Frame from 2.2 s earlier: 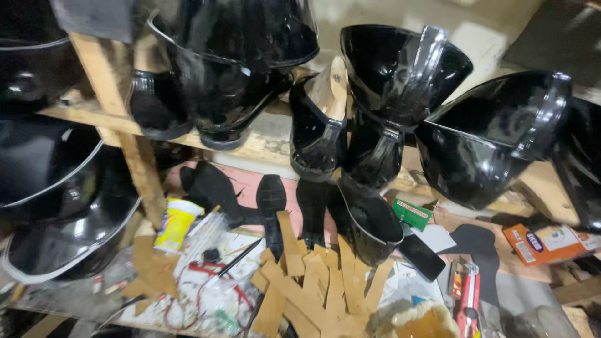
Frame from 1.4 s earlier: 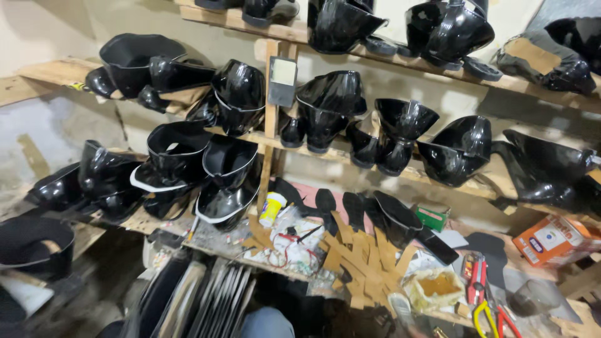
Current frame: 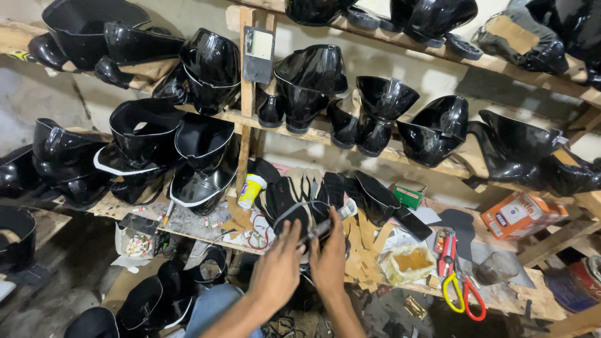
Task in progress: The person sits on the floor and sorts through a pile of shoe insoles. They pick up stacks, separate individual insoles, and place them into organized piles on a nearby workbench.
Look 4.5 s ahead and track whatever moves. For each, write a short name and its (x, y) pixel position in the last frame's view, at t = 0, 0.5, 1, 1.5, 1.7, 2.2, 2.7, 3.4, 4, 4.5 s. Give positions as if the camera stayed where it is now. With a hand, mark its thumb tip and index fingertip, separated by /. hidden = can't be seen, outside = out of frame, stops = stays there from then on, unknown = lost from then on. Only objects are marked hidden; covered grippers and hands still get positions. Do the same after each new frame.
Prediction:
tied bundle of insoles: (302, 214) (290, 203) (296, 211) stops
grey glue brush: (329, 223) (339, 221) (355, 219) (300, 317) (308, 323) (316, 324) (310, 309) (326, 300) (402, 273) (434, 275)
beige insole with black trim: hidden (296, 241) (320, 284) (247, 307) (275, 308) (279, 289) (283, 293) (295, 300) (294, 299) (285, 279)
stack of beige insoles: hidden hidden (299, 279) (255, 288) (283, 283) (261, 274) (273, 279) (286, 287) (249, 288) (245, 270)
left hand: (300, 252)/(294, 222) (294, 298)/(301, 262) (299, 336)/(310, 319) (217, 261)/(221, 254) (245, 277)/(266, 279) (259, 272)/(268, 261) (273, 275)/(283, 261) (281, 335)/(285, 308) (292, 297)/(293, 283) (286, 283)/(281, 267)
right hand: (316, 237)/(336, 210) (314, 226)/(348, 211) (321, 219)/(355, 215) (294, 330)/(297, 294) outside/(302, 308) outside/(309, 292) outside/(311, 295) (316, 334)/(315, 300) (417, 270)/(406, 260) (440, 296)/(431, 267)

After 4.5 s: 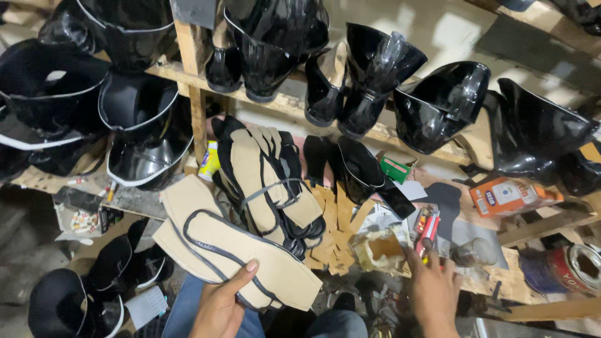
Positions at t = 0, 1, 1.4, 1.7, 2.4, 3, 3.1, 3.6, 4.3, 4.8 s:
beige insole with black trim: (252, 258) (285, 257) (248, 246) (256, 244) (240, 247) (251, 247) (249, 244) (264, 236) (276, 226) (345, 206)
stack of beige insoles: (207, 249) (248, 249) (216, 239) (230, 246) (225, 239) (217, 234) (213, 231) (228, 232) (250, 247) (243, 242)
left hand: (252, 265)/(249, 244) (252, 273)/(261, 258) (228, 260)/(237, 252) (218, 255)/(242, 245) (224, 252)/(240, 238) (219, 238)/(234, 233) (220, 236)/(233, 229) (239, 247)/(243, 233) (244, 247)/(257, 241) (243, 266)/(247, 243)
right hand: (415, 274)/(411, 246) (308, 233)/(320, 213) (245, 310)/(268, 247) (261, 296)/(282, 249) (267, 289)/(263, 265) (264, 305)/(289, 260) (261, 305)/(291, 257) (251, 305)/(275, 254) (286, 282)/(294, 247) (353, 267)/(365, 242)

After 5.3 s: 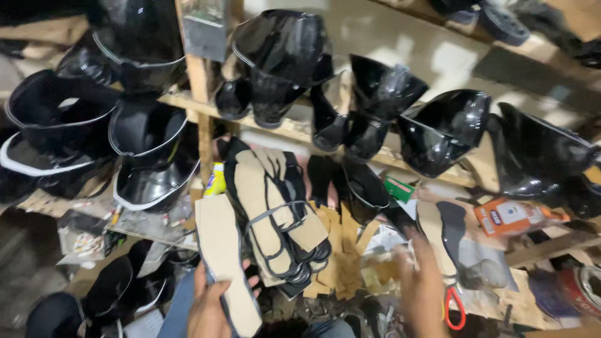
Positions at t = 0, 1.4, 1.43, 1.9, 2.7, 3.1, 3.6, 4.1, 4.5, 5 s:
stack of beige insoles: (227, 263) (239, 202) (242, 200) (252, 244) (237, 283) (239, 257) (243, 255) (258, 254) (270, 269) (273, 263)
beige insole with black trim: hidden hidden hidden hidden hidden hidden hidden (278, 247) (436, 228) (420, 201)
left hand: (226, 278)/(216, 253) (266, 233)/(251, 214) (265, 233)/(252, 214) (249, 238)/(266, 239) (249, 267)/(263, 266) (234, 265)/(252, 260) (233, 258)/(250, 248) (261, 267)/(269, 259) (254, 257)/(291, 271) (264, 263)/(279, 250)
right hand: (399, 256)/(410, 235) (284, 175)/(289, 173) (292, 171)/(296, 169) (294, 238)/(293, 228) (305, 286)/(275, 252) (313, 265)/(326, 221) (282, 276)/(303, 239) (282, 332)/(293, 276) (422, 287)/(435, 252) (411, 219)/(422, 206)

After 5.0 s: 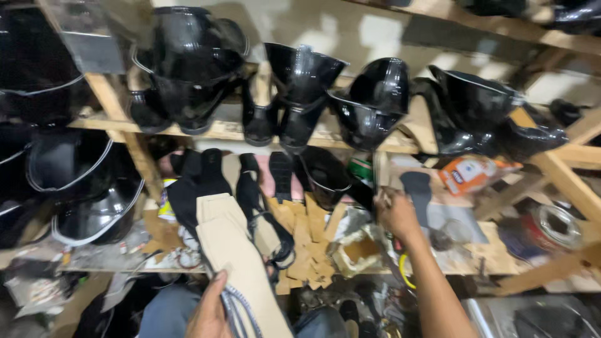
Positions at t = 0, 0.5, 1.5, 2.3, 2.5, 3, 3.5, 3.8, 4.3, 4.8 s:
stack of beige insoles: (239, 268) (219, 277) outside outside outside outside outside outside (188, 307) (209, 284)
glossy black shoe upper: (325, 177) (322, 175) (185, 295) outside outside outside outside outside outside hidden
beige insole with black trim: (381, 177) (381, 190) stops
small stack of beige insoles: hidden hidden hidden hidden hidden hidden hidden hidden (317, 288) (240, 277)
left hand: (228, 269)/(246, 253) (214, 284)/(216, 273) outside outside outside outside outside outside/(130, 332) (160, 299)/(208, 270) (188, 303)/(231, 272)
right hand: (376, 196)/(385, 182) (326, 195)/(336, 188) (264, 337)/(273, 311) outside outside outside/(243, 333) outside outside/(217, 311) outside/(323, 307) outside/(255, 297)

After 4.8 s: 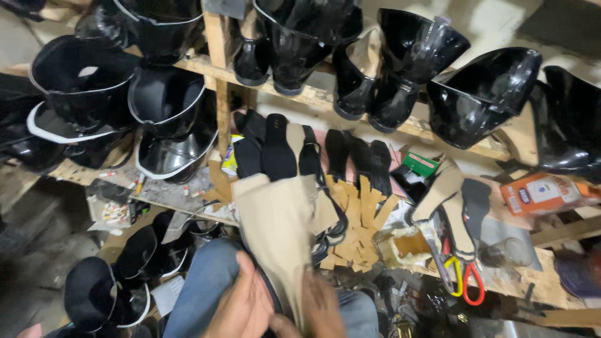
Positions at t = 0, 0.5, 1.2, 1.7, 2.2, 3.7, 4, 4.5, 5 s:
stack of beige insoles: (274, 244) (300, 245) (286, 242) (287, 243) (290, 247) (394, 177) stops
small stack of beige insoles: (291, 244) (379, 225) (361, 231) (335, 227) (317, 250) (353, 163) (360, 171) stops
left hand: (242, 256)/(282, 238) (273, 252)/(295, 236) (250, 251)/(290, 234) (249, 245)/(284, 232) (267, 263)/(266, 236) (283, 238)/(284, 213) (298, 193)/(285, 158) (286, 188)/(295, 160) (272, 176)/(272, 162)
right hand: (278, 318)/(302, 266) (344, 304)/(355, 266) (333, 299)/(375, 260) (324, 302)/(350, 271) (304, 307)/(318, 273) (359, 226)/(365, 193) (325, 182)/(330, 164) (308, 195)/(300, 182) (308, 198)/(296, 184)

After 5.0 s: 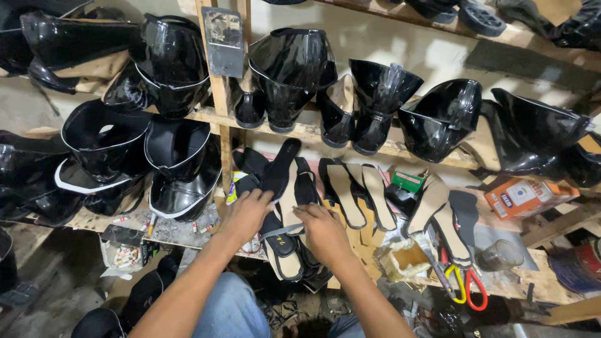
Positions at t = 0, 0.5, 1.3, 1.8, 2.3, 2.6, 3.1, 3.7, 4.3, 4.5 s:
black and beige insole: (278, 174) (285, 213) (387, 191) (373, 200) stops
black and beige insole: hidden hidden hidden hidden hidden (252, 201) (259, 211) (265, 201) (271, 191) (265, 194)
left hand: (272, 207)/(272, 194) (226, 188)/(229, 182) (299, 211)/(276, 187) (288, 194)/(286, 180) (267, 194)/(263, 179) (289, 237)/(283, 219) (282, 235)/(263, 209) (258, 200)/(251, 183) (278, 176)/(251, 167) (256, 165)/(267, 165)
right hand: (308, 224)/(296, 211) (323, 238)/(325, 199) (380, 198)/(391, 184) (307, 248)/(302, 228) (303, 237)/(308, 211) (290, 260)/(305, 215) (309, 239)/(317, 218) (300, 253)/(285, 232) (296, 247)/(297, 231) (293, 247)/(293, 230)

